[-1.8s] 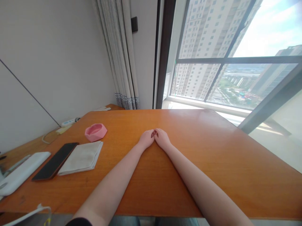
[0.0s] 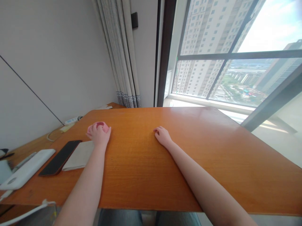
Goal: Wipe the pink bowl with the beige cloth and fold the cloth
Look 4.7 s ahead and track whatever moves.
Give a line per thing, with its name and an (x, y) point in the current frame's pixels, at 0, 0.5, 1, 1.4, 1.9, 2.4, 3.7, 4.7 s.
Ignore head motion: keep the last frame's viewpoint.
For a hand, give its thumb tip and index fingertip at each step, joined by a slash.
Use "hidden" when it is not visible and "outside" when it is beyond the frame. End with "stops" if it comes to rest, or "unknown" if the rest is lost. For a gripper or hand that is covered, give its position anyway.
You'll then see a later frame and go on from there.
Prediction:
pink bowl: (98, 129) (131, 120) (157, 131) (156, 132) (155, 132) (155, 132) (153, 127) (147, 124)
beige cloth: (80, 155) (80, 155) (80, 155) (80, 155) (102, 149) hidden (158, 132) (154, 133)
left hand: (109, 127)/(103, 126) (135, 126)/(133, 126) (161, 138)/(159, 138) (110, 128)/(112, 127) (101, 142)/(93, 135) unknown
right hand: (157, 132)/(153, 132) (166, 122)/(159, 123) (162, 126)/(157, 124) (162, 126)/(158, 124) (162, 126)/(158, 124) (164, 123)/(163, 118) (153, 137)/(151, 135) (151, 135)/(149, 137)

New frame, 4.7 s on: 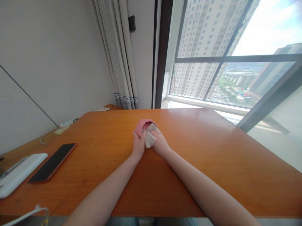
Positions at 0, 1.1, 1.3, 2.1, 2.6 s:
left hand: (144, 131)/(141, 130) (148, 132)/(143, 127) (148, 132)/(144, 125) (149, 132)/(139, 123) (149, 132)/(140, 123)

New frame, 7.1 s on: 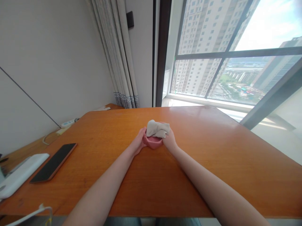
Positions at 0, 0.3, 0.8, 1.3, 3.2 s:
pink bowl: (153, 141) (150, 138) (150, 140) (141, 126) (150, 138)
beige cloth: (157, 129) (155, 127) (154, 130) (150, 130) (155, 124)
left hand: (147, 128)/(152, 129) (145, 128)/(148, 127) (145, 127)/(152, 127) (141, 126)/(143, 120) (143, 127)/(148, 127)
right hand: (157, 130)/(156, 125) (155, 130)/(157, 121) (154, 134)/(153, 124) (151, 139)/(146, 130) (155, 128)/(152, 126)

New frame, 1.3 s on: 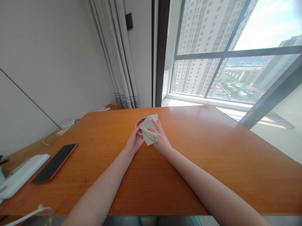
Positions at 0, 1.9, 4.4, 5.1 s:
pink bowl: (141, 126) (150, 138) (152, 136) (151, 130)
beige cloth: (150, 130) (154, 124) hidden (164, 129)
left hand: (141, 126)/(143, 121) (142, 127)/(148, 128) (145, 128)/(149, 127) (147, 129)/(146, 127)
right hand: (150, 139)/(145, 130) (155, 128)/(151, 126) unknown

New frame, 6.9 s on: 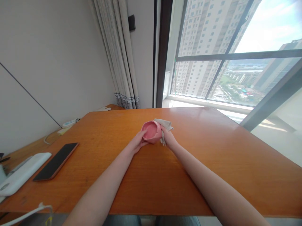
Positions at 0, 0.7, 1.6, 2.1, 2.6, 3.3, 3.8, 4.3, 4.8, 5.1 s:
pink bowl: (151, 132) (142, 128) (192, 126) (196, 127) stops
beige cloth: (164, 127) (154, 143) (155, 141) (153, 140) (147, 133) (150, 138) (149, 136) (148, 135) (141, 134) (143, 134)
left hand: (148, 130)/(150, 131) (133, 128)/(135, 124) (161, 154)/(161, 149) (140, 129)/(141, 130) (125, 130)/(120, 129) (145, 135)/(145, 131) (132, 135)/(127, 135) (134, 134)/(128, 124) (126, 127)/(122, 123) (152, 142)/(157, 135)
right hand: (159, 126)/(156, 124) (155, 135)/(156, 136) (201, 122)/(197, 121) (208, 124)/(209, 121) (155, 139)/(157, 132) (155, 135)/(154, 132) (157, 135)/(164, 128) (159, 134)/(164, 127) (155, 138)/(153, 130) (155, 138)/(155, 128)

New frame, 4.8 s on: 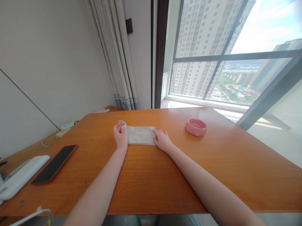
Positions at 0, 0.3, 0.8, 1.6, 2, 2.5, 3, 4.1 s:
beige cloth: (140, 135) (142, 135) (142, 134) (149, 134) (149, 134) (148, 134) (148, 135) (152, 150)
left hand: (125, 128)/(121, 124) (151, 143)/(155, 136) (151, 141)/(153, 133) (143, 136)/(144, 131) (152, 143)/(152, 138) (152, 143)/(152, 139) (150, 144)/(152, 137) (147, 138)/(148, 139)
right hand: (154, 138)/(152, 131) (153, 139)/(154, 129) (155, 139)/(153, 129) (157, 132)/(155, 130) (158, 136)/(158, 134) (156, 134)/(156, 132) (158, 138)/(156, 136) (155, 134)/(154, 134)

